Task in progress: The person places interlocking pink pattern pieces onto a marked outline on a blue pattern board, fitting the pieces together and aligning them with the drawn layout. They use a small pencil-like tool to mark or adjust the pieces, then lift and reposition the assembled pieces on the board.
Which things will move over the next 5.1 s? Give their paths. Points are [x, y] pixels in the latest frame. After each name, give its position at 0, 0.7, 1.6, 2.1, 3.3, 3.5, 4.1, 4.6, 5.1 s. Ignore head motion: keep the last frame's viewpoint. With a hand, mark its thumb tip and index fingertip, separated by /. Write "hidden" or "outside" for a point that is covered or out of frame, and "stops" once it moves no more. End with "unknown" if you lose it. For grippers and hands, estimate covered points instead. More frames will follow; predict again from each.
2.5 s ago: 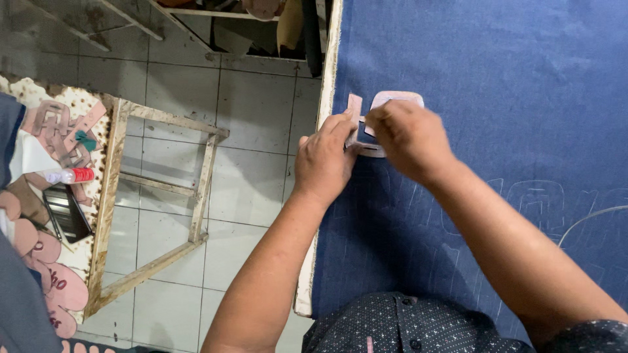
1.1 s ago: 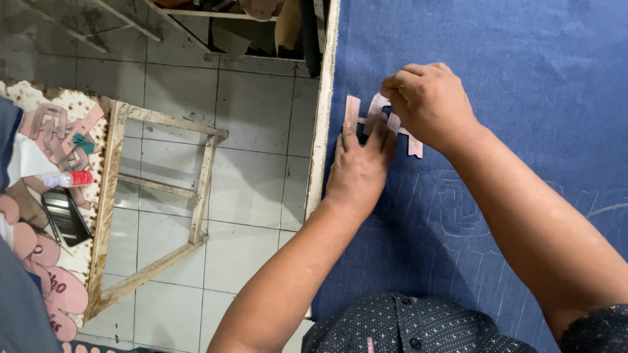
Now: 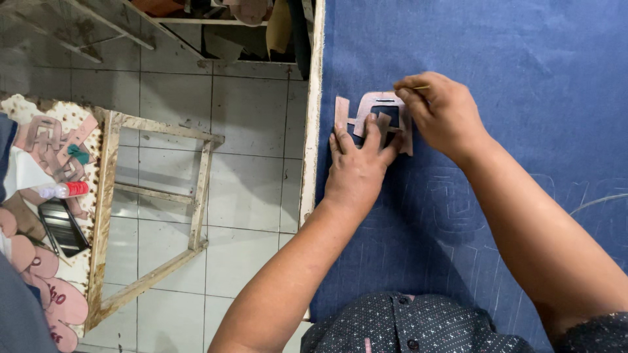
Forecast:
thin yellow marking tool: [419, 88] hidden hidden hidden [375, 141] [369, 139] [361, 152] [417, 97] hidden
left hand: [374, 157]/[401, 130] [373, 159]/[401, 132] [363, 153]/[376, 125] [362, 151]/[371, 133] [364, 156]/[360, 120] [361, 156]/[360, 120] [361, 156]/[361, 119] [366, 145]/[379, 117] [359, 146]/[372, 116]
right hand: [404, 92]/[399, 85] [422, 157]/[422, 152] [410, 147]/[408, 143] [412, 115]/[411, 111] [381, 147]/[377, 140] [373, 146]/[370, 139] [370, 161]/[368, 155] [402, 100]/[401, 96] [410, 96]/[398, 89]

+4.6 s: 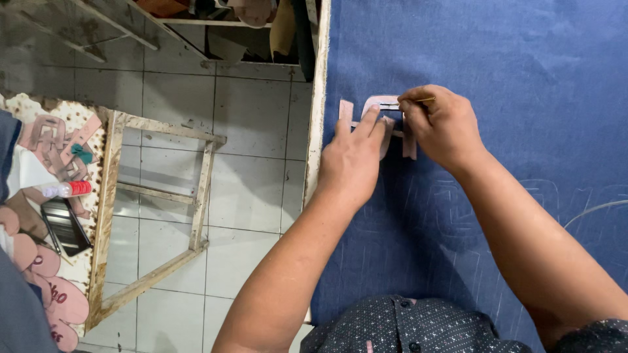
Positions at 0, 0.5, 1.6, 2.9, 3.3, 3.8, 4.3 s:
pink interlocking pattern template: [378, 127] [377, 126] [474, 139] [438, 122] stops
thin yellow marking tool: [420, 100] hidden [514, 161] [492, 131] [498, 119] hidden hidden
left hand: [368, 148]/[382, 120] [362, 149]/[375, 118] [353, 149]/[347, 122] [406, 155]/[399, 134] stops
right hand: [405, 103]/[405, 100] [414, 100]/[402, 93] [493, 162]/[488, 160] [477, 151]/[481, 118] [484, 131]/[488, 102] [480, 131]/[481, 95] [480, 131]/[480, 95]

